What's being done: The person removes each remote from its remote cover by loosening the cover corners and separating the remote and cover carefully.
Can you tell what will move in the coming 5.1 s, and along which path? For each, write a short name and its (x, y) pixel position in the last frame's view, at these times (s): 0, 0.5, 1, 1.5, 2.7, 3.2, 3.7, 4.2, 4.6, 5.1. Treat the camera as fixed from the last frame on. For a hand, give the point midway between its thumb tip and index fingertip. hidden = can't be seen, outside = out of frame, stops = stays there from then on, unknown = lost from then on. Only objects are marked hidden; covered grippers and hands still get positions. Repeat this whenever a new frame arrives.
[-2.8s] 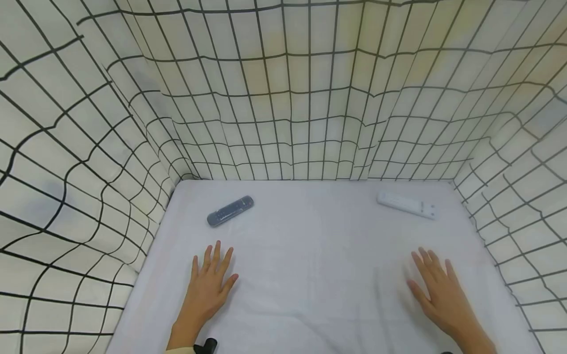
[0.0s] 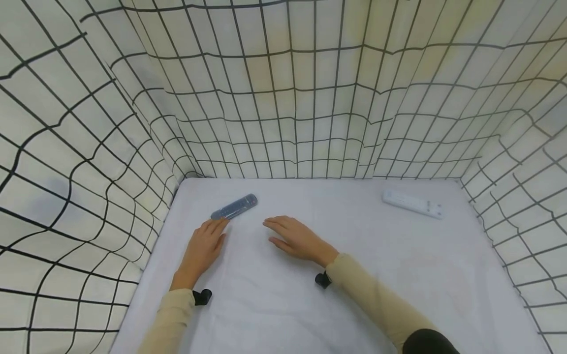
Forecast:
black remote control: (235, 208) (235, 208) (235, 208) (231, 210) (230, 211) (233, 212) (238, 208) (247, 211) (262, 217) (284, 224)
translucent blue remote cover: (235, 208) (235, 208) (235, 208) (231, 210) (230, 211) (233, 212) (238, 208) (247, 211) (265, 217) (286, 226)
left hand: (217, 227) (210, 220) (208, 215) (209, 216) (209, 216) (209, 216) (212, 211) (222, 209) (235, 211) (255, 213)
right hand: (257, 232) (243, 219) (233, 212) (230, 211) (235, 202) (236, 204) (242, 203) (254, 210) (268, 217) (286, 229)

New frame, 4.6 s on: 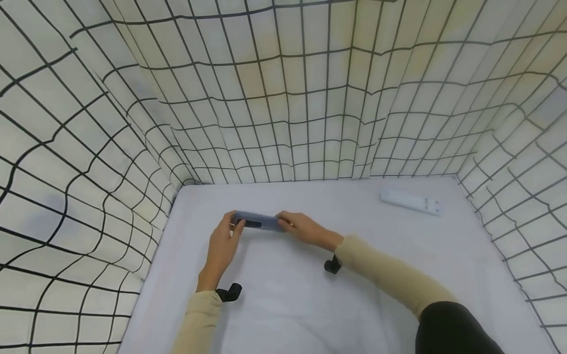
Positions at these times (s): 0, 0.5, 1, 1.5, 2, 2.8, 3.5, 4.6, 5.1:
black remote control: (259, 221) (280, 228) (294, 237) (303, 246) (315, 257) (326, 265) stops
translucent blue remote cover: (261, 221) (283, 229) (297, 240) (304, 250) (315, 263) (326, 272) stops
left hand: (232, 216) (252, 217) (271, 219) (288, 228) (302, 240) (314, 249) (319, 250) (317, 249) (313, 250)
right hand: (265, 221) (283, 232) (295, 244) (300, 257) (313, 258) (321, 246) (324, 246) stops

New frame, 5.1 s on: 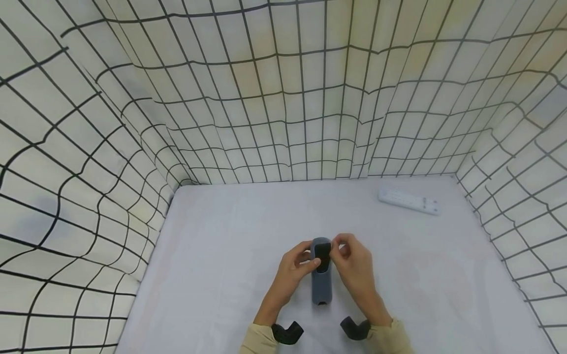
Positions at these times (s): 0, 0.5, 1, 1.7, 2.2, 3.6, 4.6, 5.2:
translucent blue remote cover: (322, 277) (320, 281) (318, 286) (317, 287) (319, 281) (319, 281) (319, 286) (319, 289)
left hand: (311, 251) (308, 254) (307, 259) (307, 261) (307, 256) (296, 249) (297, 254) (294, 256)
right hand: (322, 244) (319, 245) (313, 249) (313, 254) (316, 253) (310, 264) (306, 267) (306, 268)

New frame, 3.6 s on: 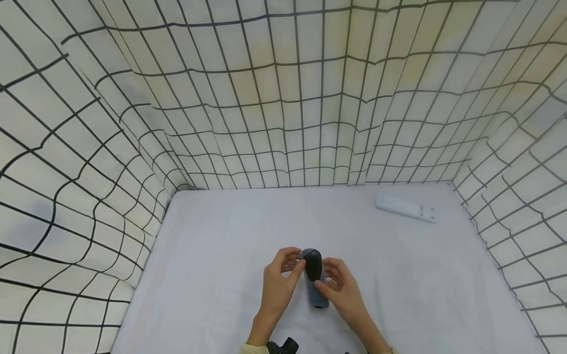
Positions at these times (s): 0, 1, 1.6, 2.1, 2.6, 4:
translucent blue remote cover: (315, 288) (316, 294) stops

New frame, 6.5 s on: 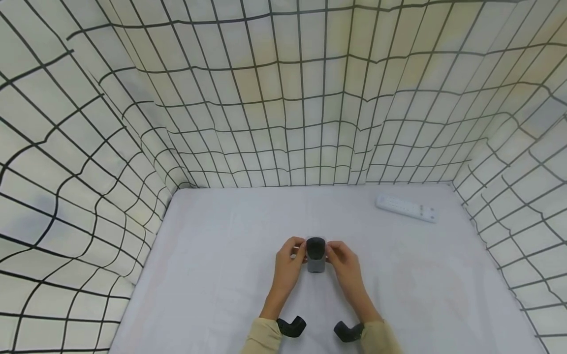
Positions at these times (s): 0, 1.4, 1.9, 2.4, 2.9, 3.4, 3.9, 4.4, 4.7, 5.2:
black remote control: (316, 251) (318, 252) (318, 254) (318, 255) (319, 260) (321, 258) (320, 256) (320, 257) (321, 258) (324, 260)
translucent blue remote cover: (316, 265) (317, 266) (317, 267) (317, 268) (318, 270) (317, 270) (317, 269) (322, 269) (317, 262) (310, 251)
left hand: (297, 243) (297, 249) (297, 252) (296, 256) (296, 262) (296, 261) (295, 260) (309, 260) stops
right hand: (313, 246) (313, 249) (314, 252) (314, 257) (316, 262) (315, 262) (315, 261) (315, 260) (315, 260) (319, 259)

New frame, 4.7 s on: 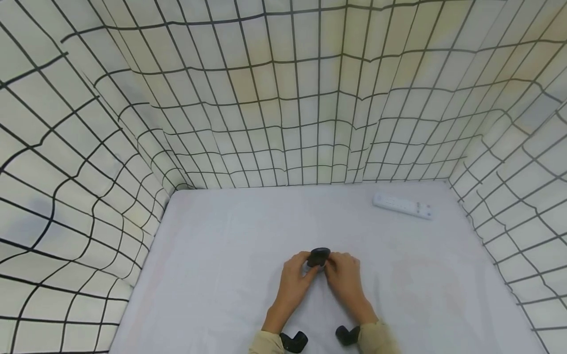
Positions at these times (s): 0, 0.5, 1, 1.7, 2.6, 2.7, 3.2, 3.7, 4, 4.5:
black remote control: (319, 257) (322, 259) (321, 264) (320, 269) (314, 278) (314, 279) stops
translucent blue remote cover: (316, 261) (308, 250) (300, 238) (307, 238) (305, 248) (305, 248) (305, 250) (305, 251) (304, 250) (301, 245)
left hand: (308, 260) (307, 257) (303, 254) (303, 251) (291, 233) (291, 234) (291, 245) (291, 245) (289, 244) (285, 239)
right hand: (313, 259) (317, 258) (317, 254) (313, 266) (308, 276) (308, 277) (307, 279) (307, 278) (305, 278) (304, 282)

